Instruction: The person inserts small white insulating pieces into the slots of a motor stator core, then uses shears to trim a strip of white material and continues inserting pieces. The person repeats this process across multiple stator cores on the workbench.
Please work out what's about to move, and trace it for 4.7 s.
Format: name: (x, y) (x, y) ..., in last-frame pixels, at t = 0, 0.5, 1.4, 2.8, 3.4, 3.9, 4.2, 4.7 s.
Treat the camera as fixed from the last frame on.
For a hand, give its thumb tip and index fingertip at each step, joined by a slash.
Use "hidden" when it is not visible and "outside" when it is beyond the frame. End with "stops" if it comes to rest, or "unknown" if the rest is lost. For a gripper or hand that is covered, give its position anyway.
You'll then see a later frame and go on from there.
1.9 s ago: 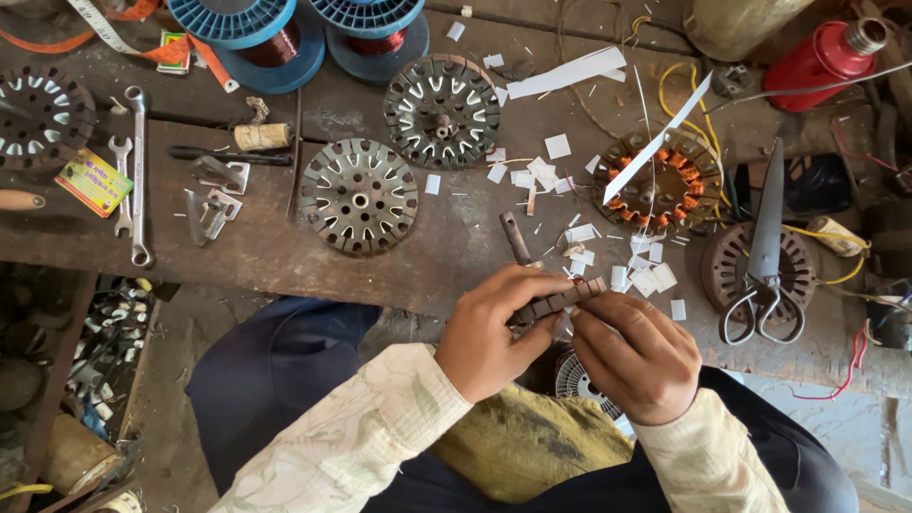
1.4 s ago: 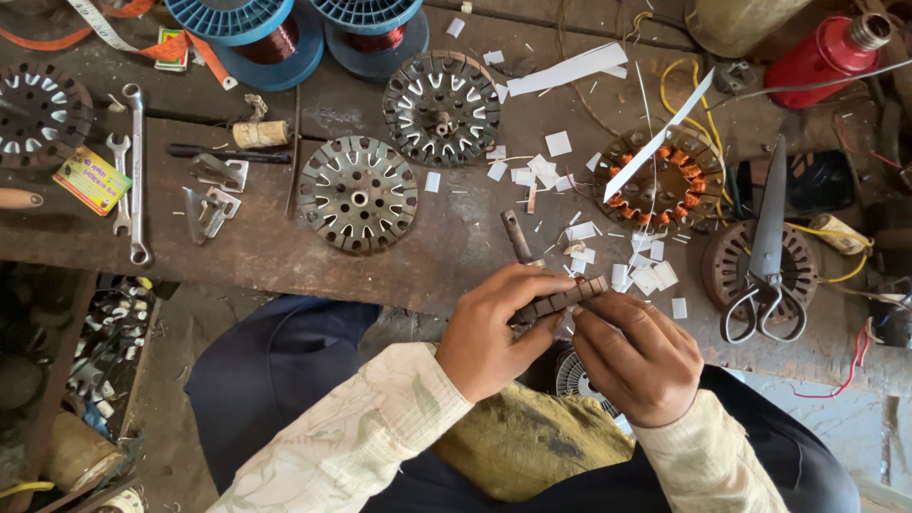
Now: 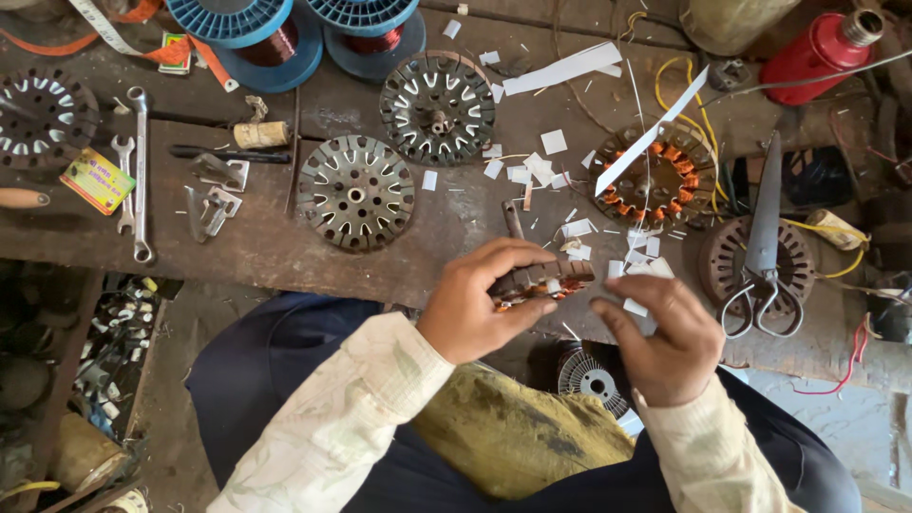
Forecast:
copper-wound stator with shaft: (542, 281) (544, 286) (543, 285) (538, 276) (522, 267) (526, 268) (524, 269) (529, 276)
left hand: (548, 304)/(548, 262) (552, 311)/(550, 270) (548, 304)/(549, 262) (549, 298)/(537, 255) (529, 275)/(519, 221) (529, 272)/(533, 236) (532, 274)/(537, 245) (519, 270)/(510, 244)
right hand: (592, 303)/(606, 277) (564, 302)/(571, 268) (560, 295)/(573, 269) (556, 287)/(564, 256) (553, 276)/(572, 257) (544, 272)/(558, 255) (549, 271)/(557, 259) (544, 271)/(545, 256)

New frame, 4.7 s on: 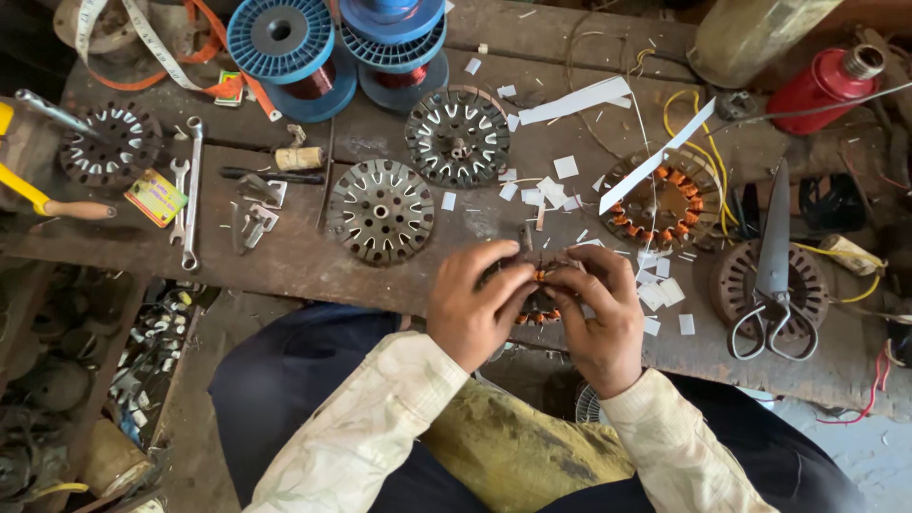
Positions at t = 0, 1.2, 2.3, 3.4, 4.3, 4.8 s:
large metal shears: (772, 274) (773, 274) (746, 320) (599, 301) (599, 291) (599, 289)
left hand: (530, 286)/(522, 261) (544, 251)/(523, 205) (569, 172)/(573, 164) (583, 188)/(584, 173) stops
right hand: (556, 289)/(556, 274) (760, 297)/(782, 288) (743, 391)/(692, 348) (568, 376)/(575, 317) (569, 359)/(577, 303) (572, 354)/(578, 304)

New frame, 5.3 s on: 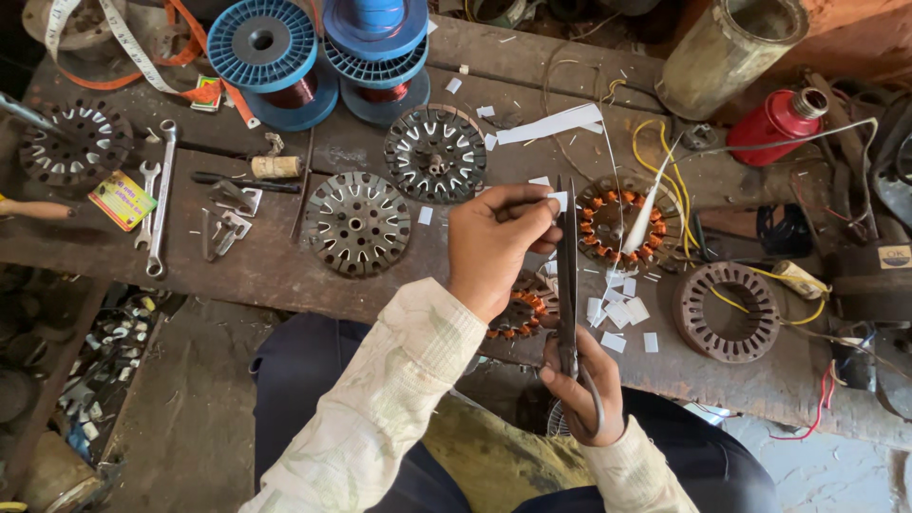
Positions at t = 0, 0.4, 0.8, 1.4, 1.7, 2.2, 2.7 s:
large metal shears: (569, 308) (569, 306) (567, 305) (577, 307) (788, 276) (748, 300) (732, 287)
small white insulation piece: (557, 201) (560, 202) (555, 203) (552, 203) (541, 193) (529, 193) (510, 199)
left hand: (549, 207)/(549, 195) (554, 208)/(552, 197) (550, 209)/(548, 199) (544, 211)/(545, 187) (536, 199)/(544, 181) (522, 196)/(523, 190) (504, 206)/(501, 186)
right hand: (544, 375)/(548, 323) (542, 373)/(546, 323) (541, 373)/(546, 321) (549, 372)/(558, 319) (686, 339)/(753, 313) (721, 339)/(756, 325) (624, 304)/(642, 275)

